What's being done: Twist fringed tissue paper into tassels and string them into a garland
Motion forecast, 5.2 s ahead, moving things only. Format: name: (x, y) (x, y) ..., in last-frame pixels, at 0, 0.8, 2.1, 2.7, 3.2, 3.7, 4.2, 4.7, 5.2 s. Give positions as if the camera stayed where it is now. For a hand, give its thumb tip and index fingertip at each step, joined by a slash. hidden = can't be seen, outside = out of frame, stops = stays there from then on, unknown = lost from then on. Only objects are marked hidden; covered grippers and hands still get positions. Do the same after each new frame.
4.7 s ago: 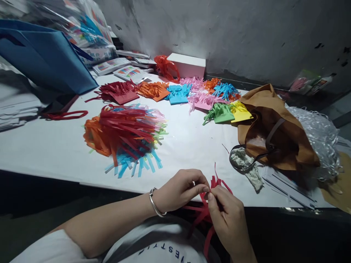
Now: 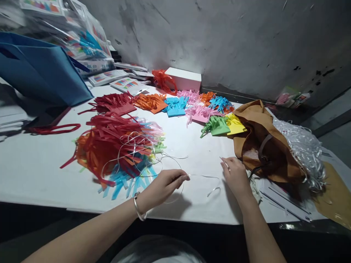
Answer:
white ribbon string: (156, 161) (155, 160) (155, 162) (156, 162) (155, 162) (156, 163) (157, 164) (177, 162) (184, 167)
metal needle: (223, 160) (196, 194) (201, 203) (199, 212) (197, 212) (196, 203) (221, 192) (292, 201) hidden
left hand: (189, 177)/(190, 184) (195, 191)/(202, 191) (202, 202)/(201, 215) (203, 203)/(196, 209) (200, 198)/(192, 203) (199, 192)/(194, 199) (215, 210)/(215, 203) (169, 152)/(172, 156) (193, 195)/(203, 179)
right hand: (223, 164)/(219, 165) (200, 201)/(196, 202) (202, 210)/(200, 199) (202, 213)/(198, 214) (201, 221)/(197, 228) (208, 213)/(204, 208) (216, 199)/(214, 202) (298, 202)/(300, 204) (289, 197)/(290, 200)

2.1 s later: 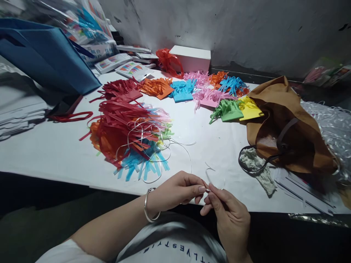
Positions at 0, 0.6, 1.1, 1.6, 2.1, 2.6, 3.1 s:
white ribbon string: (162, 148) (162, 147) (162, 148) (163, 148) (163, 149) (184, 147) (189, 153)
metal needle: (208, 190) (206, 199) (205, 199) (203, 190) (232, 181) (323, 196) hidden
left hand: (210, 189)/(208, 201) (211, 191)/(204, 195) (207, 185)/(199, 189) (206, 180)/(202, 185) (224, 199)/(224, 191) (176, 138)/(179, 142) (200, 181)/(211, 165)
right hand: (209, 196)/(207, 185) (210, 199)/(206, 200) (208, 207)/(204, 212) (216, 200)/(212, 194) (225, 187)/(223, 191) (332, 198)/(332, 200) (318, 192)/(317, 194)

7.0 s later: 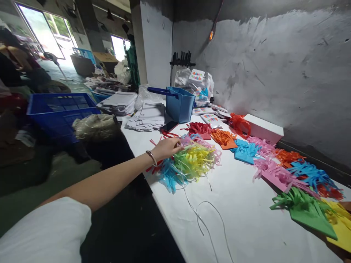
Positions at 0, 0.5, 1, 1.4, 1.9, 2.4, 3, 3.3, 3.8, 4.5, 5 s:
white ribbon string: (199, 213) (199, 213) (210, 237) (223, 259) (215, 207) (215, 207) (215, 207) (214, 206) (215, 207) (227, 235) outside
metal needle: hidden hidden hidden hidden (257, 258) (254, 261) (248, 261) (247, 261) (248, 261) (256, 250) (264, 241)
green tissue tassel: (185, 159) (194, 144) (210, 212) (235, 232) outside outside outside outside outside (226, 259) (226, 259)
yellow tissue tassel: (199, 158) (199, 158) (199, 158) (199, 158) (199, 158) (199, 158) (199, 158) (199, 158) (199, 158) (197, 156) (222, 195)
left hand: (183, 151)/(180, 151) (191, 138)/(194, 143) (214, 194)/(214, 203) (221, 203)/(224, 194) (246, 248)/(245, 247) (247, 260)/(244, 257) outside/(238, 257) (244, 262)/(237, 256) outside (223, 172)/(223, 171) (252, 211)/(253, 209)

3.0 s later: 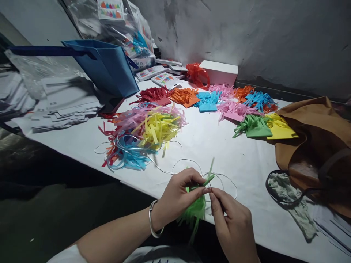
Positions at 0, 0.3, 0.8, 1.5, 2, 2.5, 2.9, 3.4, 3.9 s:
white ribbon string: (185, 161) (185, 161) (186, 162) (198, 176) (210, 191) (176, 142) (176, 141) (175, 141) (227, 190)
metal needle: (211, 186) (211, 185) (213, 185) (215, 175) (217, 167) (215, 170) (213, 175) (217, 168) hidden
green tissue tassel: (195, 205) (194, 204) (192, 204) (191, 195) stops
yellow tissue tassel: (159, 127) (159, 127) (159, 127) (153, 126) (175, 150) (184, 184) (183, 186) (181, 184) (179, 183)
left hand: (208, 189)/(205, 187) (208, 188)/(204, 186) (203, 192)/(208, 193) (184, 129)/(184, 128) (200, 150)/(202, 148) (210, 172)/(216, 169) (206, 174)/(218, 171) (206, 179)/(217, 177) (203, 176)/(211, 171)
right hand: (215, 198)/(206, 195) (213, 198)/(205, 192) (212, 191)/(209, 185) unknown

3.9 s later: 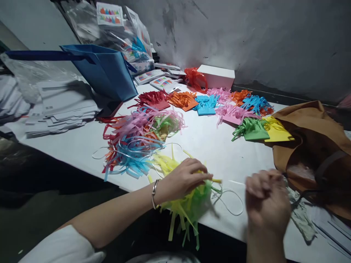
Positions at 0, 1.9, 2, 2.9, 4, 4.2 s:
white ribbon string: (228, 194) (244, 213) (248, 217) (208, 160) (203, 160) (204, 160)
yellow tissue tassel: (180, 188) (240, 179) stops
pink tissue tassel: (170, 118) (193, 161) (191, 169) (186, 187) (186, 198) (186, 198)
left hand: (204, 180)/(211, 175) (185, 168)/(195, 176) (186, 175)/(193, 185) (176, 183)/(185, 171) (209, 203)/(209, 205) (208, 202)/(209, 207)
right hand: (273, 172)/(268, 178) (207, 198)/(208, 179) (212, 195)/(210, 194) (212, 210)/(203, 205) (216, 219)/(206, 208) (216, 218)/(206, 208)

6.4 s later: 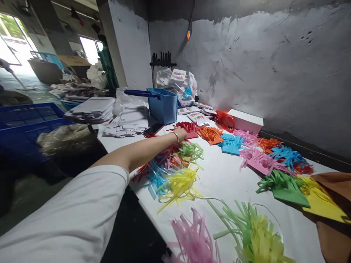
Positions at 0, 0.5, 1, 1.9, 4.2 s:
white ribbon string: (211, 199) (211, 199) (214, 199) (220, 200) (208, 200)
pile of multicolored tassels: (165, 162) (165, 162) (165, 162) (165, 162) (181, 139)
dark red tissue tassel: (184, 134) (191, 131) (214, 228) (213, 258) (197, 230)
left hand: (195, 133)/(195, 129) (201, 118)/(201, 118) (244, 232)/(239, 223) (243, 253)/(241, 252) (178, 138)/(182, 134)

